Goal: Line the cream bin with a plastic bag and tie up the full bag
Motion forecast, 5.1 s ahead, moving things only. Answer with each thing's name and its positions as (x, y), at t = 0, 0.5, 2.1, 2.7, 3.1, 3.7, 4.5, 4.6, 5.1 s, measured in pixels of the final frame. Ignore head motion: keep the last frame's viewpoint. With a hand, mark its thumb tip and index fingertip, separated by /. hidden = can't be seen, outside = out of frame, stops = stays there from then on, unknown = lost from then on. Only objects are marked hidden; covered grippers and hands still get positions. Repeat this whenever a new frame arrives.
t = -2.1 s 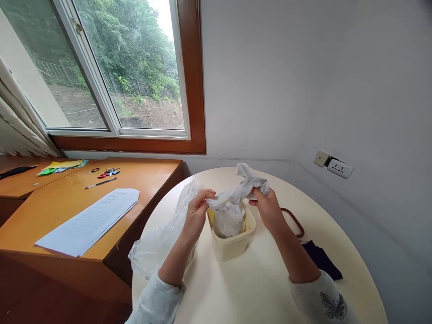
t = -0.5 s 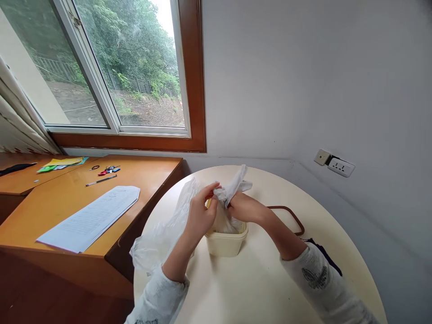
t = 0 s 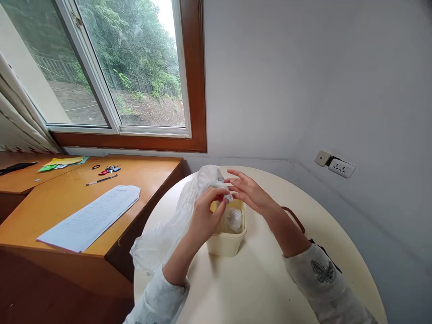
white plastic bag with crumpled paper: (220, 194) (226, 188) (223, 225) (233, 230) (241, 208) (228, 209) (240, 187) stops
left hand: (226, 199)/(230, 194) (223, 205)/(227, 206) (216, 202)/(218, 200) (226, 217)/(230, 219) (232, 206)/(228, 203) (209, 185)/(213, 190) (201, 167)/(202, 169) (203, 170)/(203, 171) (223, 165)/(227, 168)
right hand: (233, 179)/(227, 171) (229, 187)/(225, 185) (257, 202)/(252, 204) (243, 223)/(231, 207) (244, 190)/(237, 181) (255, 191)/(254, 191) (264, 158)/(262, 158) (260, 164)/(256, 162) (236, 193)/(235, 181)

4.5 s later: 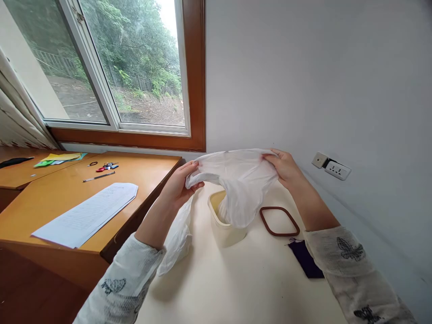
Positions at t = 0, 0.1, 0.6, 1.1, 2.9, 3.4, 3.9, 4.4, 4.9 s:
white plastic bag with crumpled paper: (238, 184) (237, 187) (235, 186) (234, 182) (234, 178) (221, 182) (221, 184) (229, 213) (233, 229)
left hand: (200, 164)/(200, 166) (201, 166)/(202, 167) (221, 161)/(226, 165) (222, 188)/(218, 159) (214, 169)/(214, 182) (206, 166)/(217, 176) (194, 167)/(201, 176) (176, 191)/(180, 192) (212, 239)/(206, 197)
right hand: (262, 157)/(260, 157) (258, 162)/(254, 161) (234, 190)/(233, 179) (235, 183)/(231, 177) unknown

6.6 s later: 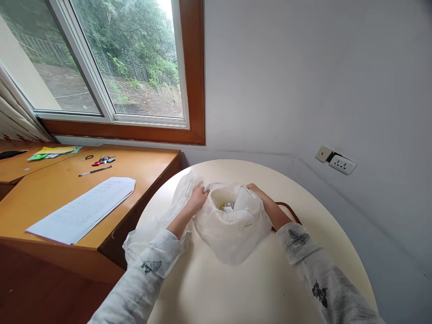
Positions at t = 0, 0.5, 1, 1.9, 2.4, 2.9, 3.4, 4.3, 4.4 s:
cream plastic bin: (228, 221) (228, 221) (232, 225) (231, 224) (231, 224) (236, 231) stops
white plastic bag with crumpled paper: (231, 226) (230, 230) (231, 237) (231, 239) (232, 241) (234, 244) (235, 245) (232, 241) (232, 241)
left hand: (213, 189)/(211, 193) (206, 195)/(206, 184) (228, 224)/(204, 187) (235, 233)/(203, 199) (235, 235)/(203, 202) (214, 244)/(215, 216) (237, 185)/(233, 194) (226, 183)/(220, 190) (226, 183)/(219, 190)

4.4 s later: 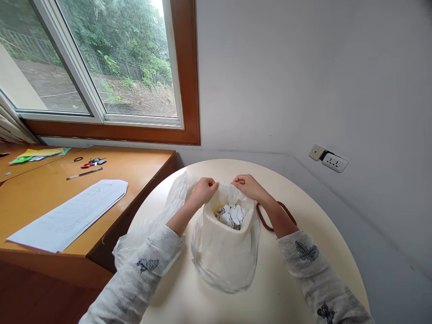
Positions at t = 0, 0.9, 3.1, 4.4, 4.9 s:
white plastic bag with crumpled paper: (226, 243) (229, 245) (236, 251) (233, 255) (236, 252)
left hand: (220, 184)/(213, 191) (218, 195)/(209, 201) (220, 247)/(201, 200) (233, 247)/(221, 214) (238, 243)/(216, 205)
right hand: (231, 183)/(232, 187) (236, 193)/(241, 197) (257, 206)/(253, 198) unknown

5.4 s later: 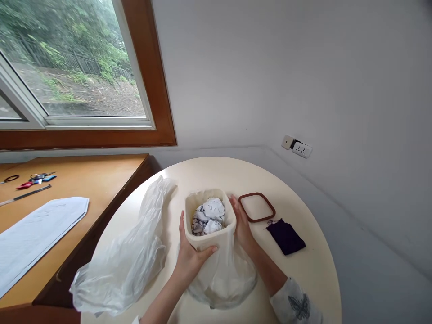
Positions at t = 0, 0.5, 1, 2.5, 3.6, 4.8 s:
brown bin rim ring: (257, 207) (257, 208) (241, 186) (207, 213) stops
left hand: (216, 242)/(183, 210) (207, 246)/(187, 219) (195, 244)/(197, 232) (198, 239)/(192, 216) (197, 241)/(191, 219) (197, 240)/(192, 221)
right hand: (237, 204)/(233, 196) (246, 217)/(248, 219) (250, 210)/(248, 206) (231, 234)/(227, 230) (232, 227)/(226, 211) (234, 223)/(225, 211)

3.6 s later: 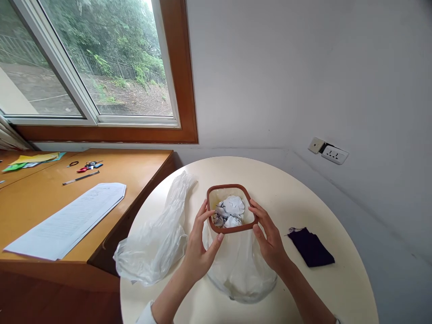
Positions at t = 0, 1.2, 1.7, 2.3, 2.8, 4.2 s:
cream plastic bin: (231, 230) (231, 231) (232, 230) (216, 206) (211, 185) (208, 185)
white plastic bag with crumpled paper: (237, 254) (237, 253) (239, 253) (223, 227) (216, 203) (212, 199)
brown bin rim ring: (232, 208) (231, 208) (232, 208) (215, 188) (209, 172) (206, 170)
purple cloth pouch: (311, 248) (311, 248) (311, 248) (311, 248) (311, 248) (303, 245)
left hand: (220, 233)/(216, 212) (220, 232)/(216, 214) (224, 236)/(222, 227) (208, 210)/(202, 210) (204, 188)/(199, 186) (167, 205)/(170, 200)
right hand: (254, 225)/(249, 209) (257, 221)/(248, 209) (266, 229)/(267, 210) (270, 228)/(269, 211) (270, 229)/(268, 212) (303, 255)/(300, 235)

